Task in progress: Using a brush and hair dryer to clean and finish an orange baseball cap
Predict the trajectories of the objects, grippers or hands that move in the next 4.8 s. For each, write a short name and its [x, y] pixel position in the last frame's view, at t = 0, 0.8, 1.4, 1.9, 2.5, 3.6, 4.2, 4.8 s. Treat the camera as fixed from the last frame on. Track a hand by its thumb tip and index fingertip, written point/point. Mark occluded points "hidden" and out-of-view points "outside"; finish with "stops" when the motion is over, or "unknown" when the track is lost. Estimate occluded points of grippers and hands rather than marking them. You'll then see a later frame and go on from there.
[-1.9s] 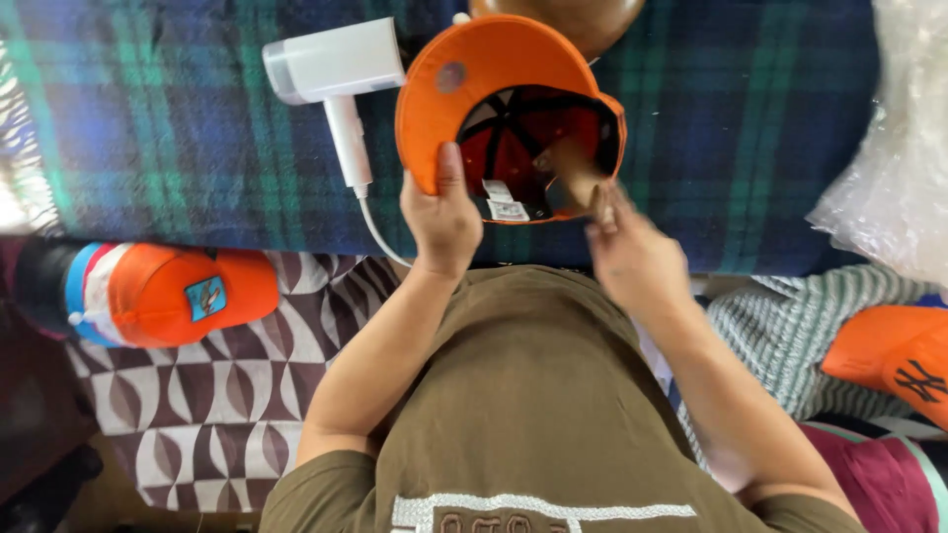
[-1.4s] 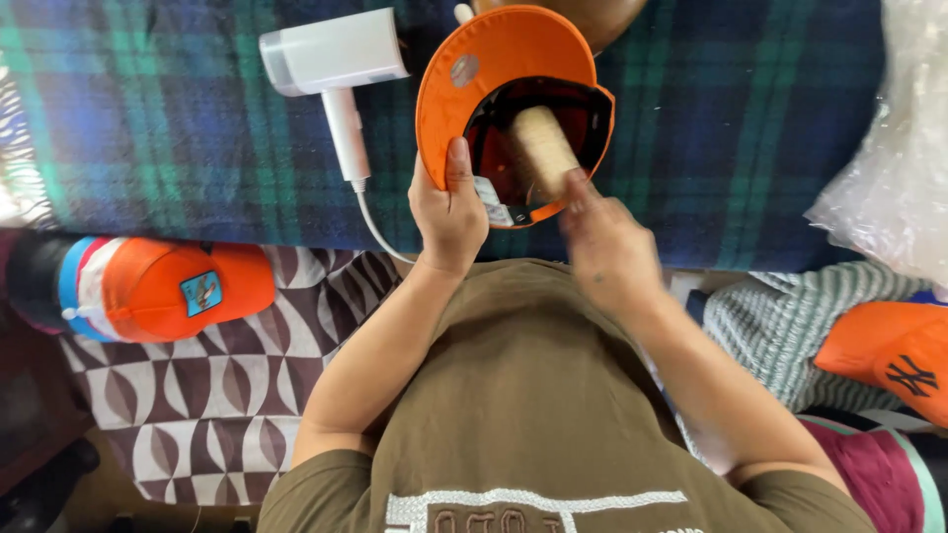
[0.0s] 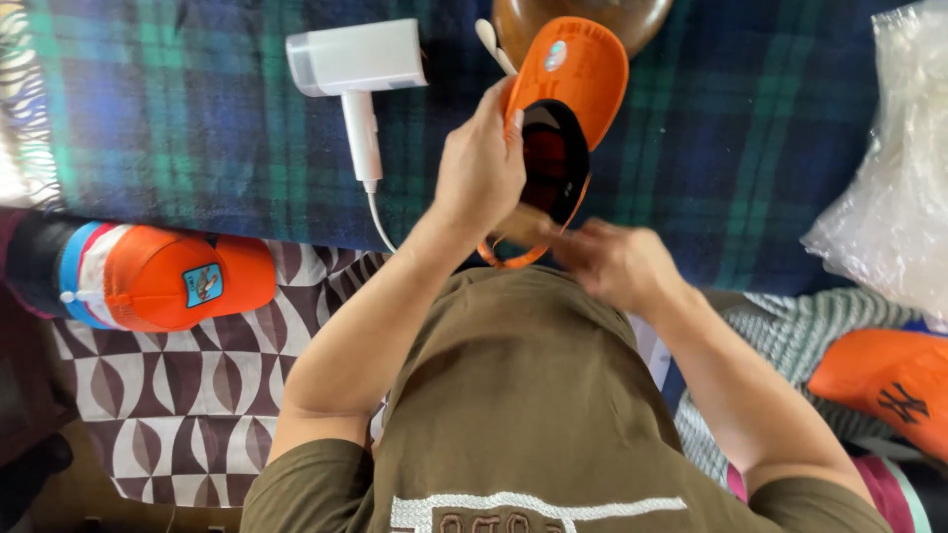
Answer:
orange baseball cap with black logo: [557, 130] [572, 139] [501, 123] [562, 185] [590, 187] [565, 179] [559, 162] [558, 181]
wooden brush: [536, 231] [568, 161] [598, 241] [690, 117] [683, 102] [606, 164] [533, 204] [604, 165]
left hand: [515, 114]/[517, 80] [519, 127]/[522, 92] [435, 133]/[421, 113] [472, 210]/[451, 187] [518, 194]/[521, 202] [503, 215]/[501, 193] [502, 213]/[496, 190] [498, 206]/[498, 177]
right hand: [579, 260]/[540, 230] [591, 201]/[586, 169] [638, 270]/[644, 270] [666, 177]/[698, 166] [665, 143]/[699, 124] [602, 193]/[610, 170] [560, 237]/[561, 218] [609, 196]/[615, 173]

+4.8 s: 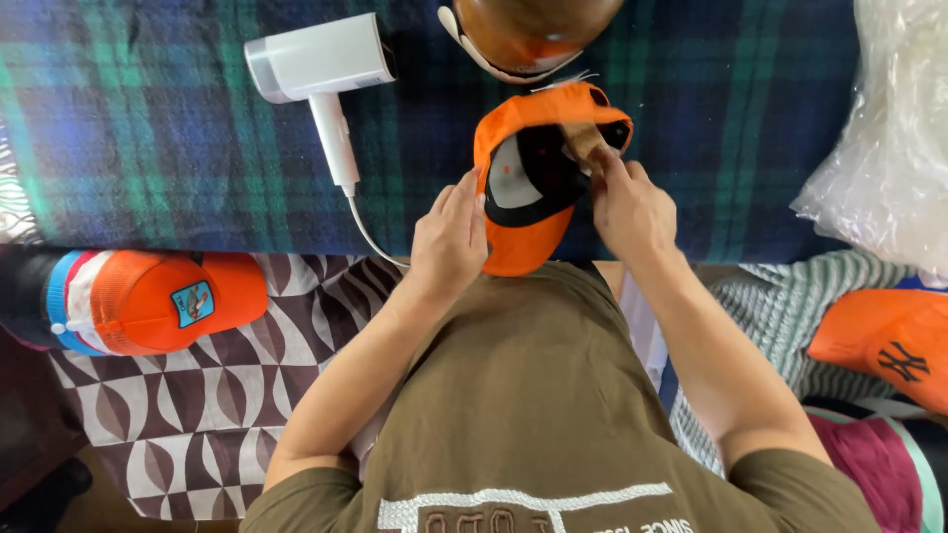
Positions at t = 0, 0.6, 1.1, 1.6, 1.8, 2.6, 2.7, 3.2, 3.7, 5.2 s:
orange baseball cap with black logo: [541, 170] [536, 175] [515, 208] [516, 138] [516, 130] [541, 120] [511, 122] [507, 125] [504, 119] [549, 124]
wooden brush: [588, 148] [529, 187] [585, 108] [658, 60] [673, 68] [508, 183] [530, 184] [567, 159] [563, 217] [526, 251]
left hand: [481, 200]/[479, 170] [488, 188]/[493, 154] [488, 155]/[482, 168] [478, 175]/[463, 152] [450, 141]/[456, 117] [473, 159]/[474, 144] [457, 149]/[456, 136] [449, 152]/[441, 132] [462, 83]/[456, 30] [490, 107]/[484, 61]
right hand: [595, 179]/[600, 156] [552, 218]/[550, 199] [578, 159]/[612, 120] [597, 103]/[643, 107] [624, 123]/[651, 130] [519, 231]/[516, 187] [545, 225]/[542, 196] [573, 219]/[579, 176] [617, 255]/[602, 221] [552, 276]/[530, 242]

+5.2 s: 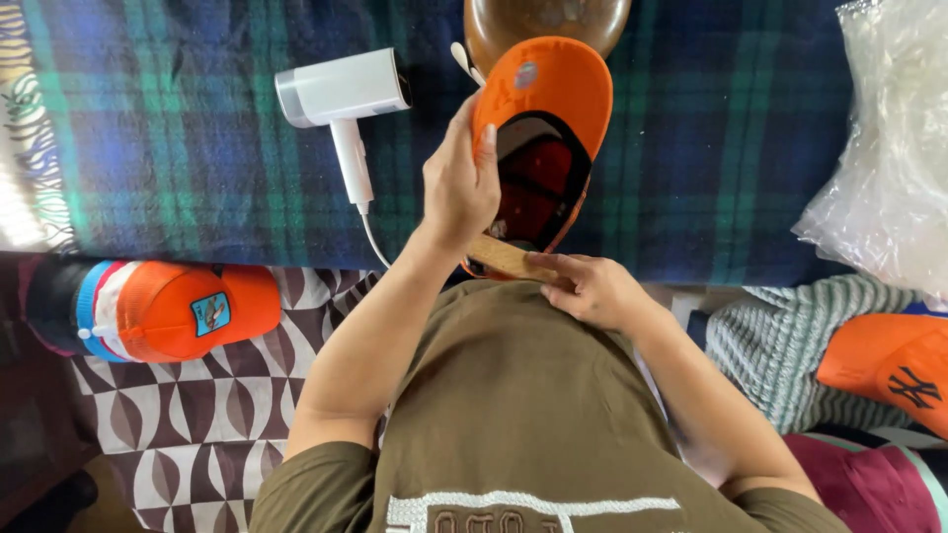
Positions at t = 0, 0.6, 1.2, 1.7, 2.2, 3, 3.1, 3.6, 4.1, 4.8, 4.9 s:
orange baseball cap with black logo: [541, 148] [464, 171] [501, 198] [518, 205] [510, 198] [515, 193] [515, 184] [513, 169] [518, 178] [526, 189] [528, 186]
wooden brush: [518, 264] [633, 171] [621, 154] stops
cardboard cap insert: [465, 62] [465, 62] [465, 62] [465, 62] [465, 62] [575, 92] [657, 150] [520, 178] [505, 173] [497, 173] [496, 174]
left hand: [487, 133]/[481, 91] [393, 176]/[387, 156] [414, 225]/[381, 199] [468, 244]/[461, 222] [459, 246]/[456, 258] [458, 227]/[447, 243] [459, 222]/[447, 239] [457, 222]/[462, 220] [470, 221]/[471, 215] [477, 228]/[470, 220] [479, 230]/[470, 220]
right hand: [549, 292]/[529, 260] [633, 188]/[635, 180] [606, 192]/[608, 162] [544, 170]/[512, 146] [574, 95]/[613, 50] [658, 102]/[695, 102] [774, 128]/[809, 117] [437, 250]/[445, 219] [504, 227]/[514, 217] [483, 209]/[509, 179] [506, 194]/[517, 166]

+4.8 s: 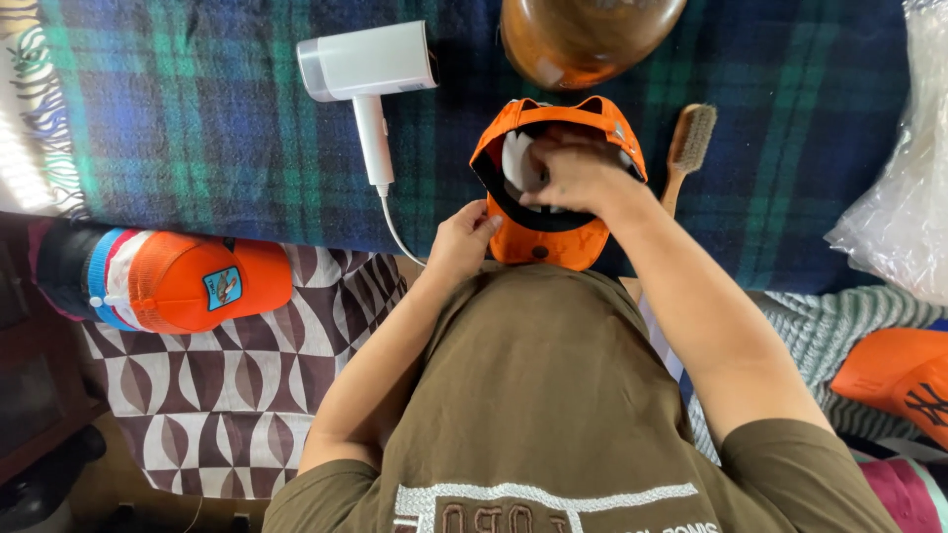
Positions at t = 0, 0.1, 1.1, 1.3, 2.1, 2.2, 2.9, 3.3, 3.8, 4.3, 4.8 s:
cardboard cap insert: [530, 166] [527, 165] [551, 190] [551, 186] [570, 176] [569, 176] [587, 168] [530, 185] [533, 188] [536, 187] [546, 180]
left hand: [500, 220]/[493, 209] [503, 221]/[493, 210] [533, 171]/[526, 174] [522, 175]/[521, 182] [550, 163]/[562, 141] [558, 159]/[567, 141] [573, 183]/[582, 186] [510, 217]/[496, 192] [506, 232]/[496, 189] [506, 234]/[498, 192] [528, 215]/[528, 185]
right hand: [509, 201]/[536, 170] [532, 185]/[544, 155] [568, 208]/[569, 198] [560, 219]/[576, 215] [629, 169]/[631, 160] [632, 169]/[637, 161] [629, 177]/[637, 173] [558, 189]/[558, 190] [563, 227]/[573, 193] [561, 228]/[574, 193] [557, 217]/[564, 183]

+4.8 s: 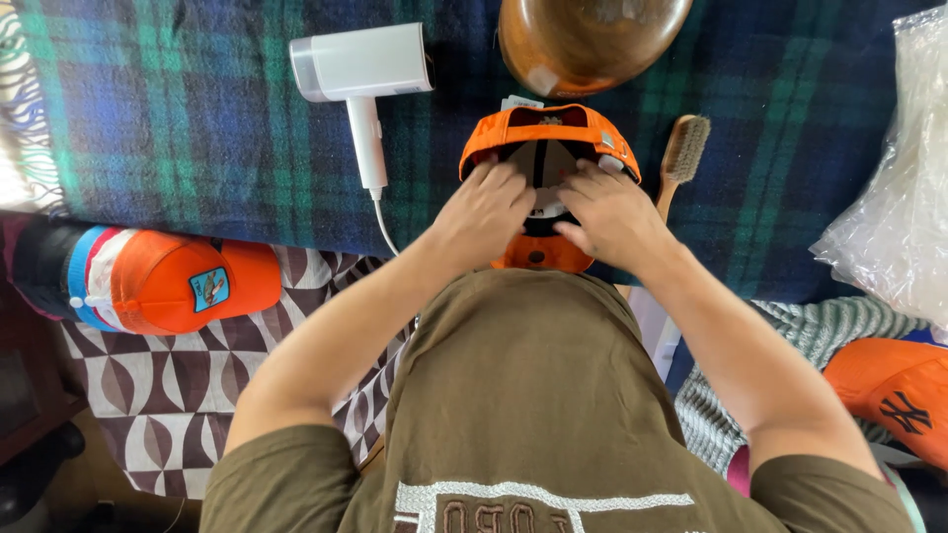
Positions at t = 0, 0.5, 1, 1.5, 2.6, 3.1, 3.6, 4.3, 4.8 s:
orange baseball cap with black logo: [548, 184] [568, 191] [603, 195] [606, 223] [586, 55] [565, 158] [561, 151] [558, 141] [562, 143]
rounded wooden hat block: [592, 36] [592, 36] [592, 36] [592, 36] outside [583, 42] [583, 42] hidden hidden
left hand: [526, 223]/[527, 193] [515, 231]/[510, 201] [476, 195]/[481, 173] [572, 185]/[600, 157] outside [545, 73]/[510, 24] [546, 56]/[545, 10] [533, 22]/[545, 30] [486, 186]/[490, 180]
right hand: [555, 225]/[562, 192] [604, 128]/[573, 123] [664, 175]/[652, 201] [630, 191]/[642, 175] outside [624, 97]/[648, 42] [623, 103]/[609, 63] [630, 32]/[609, 31] [619, 191]/[620, 181]

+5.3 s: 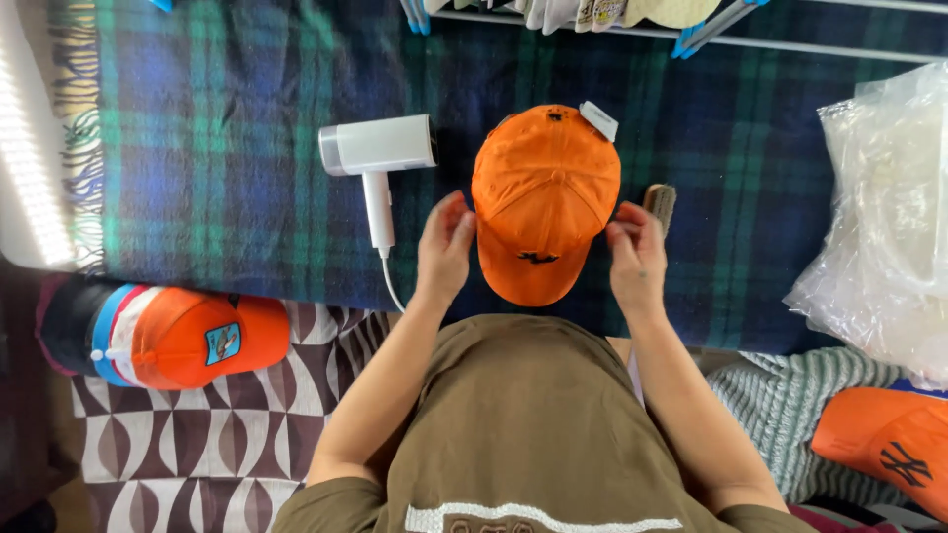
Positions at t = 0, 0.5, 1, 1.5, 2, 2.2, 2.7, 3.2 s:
wooden brush: [656, 219] [656, 219] [656, 219] [656, 219] [656, 219] [656, 219] [688, 185] outside
left hand: [469, 217]/[457, 195] [545, 107]/[563, 109] [543, 101]/[555, 104] [507, 109]/[528, 110] [473, 174]/[477, 158] [465, 179]/[468, 164] [520, 232]/[478, 185] [523, 244]/[481, 191]
right hand: [616, 228]/[624, 212] [603, 150]/[596, 125] [608, 136]/[594, 119] [612, 127]/[591, 130] [623, 185]/[611, 153] [630, 189]/[621, 170] [655, 237]/[677, 229] [624, 63]/[619, 29]

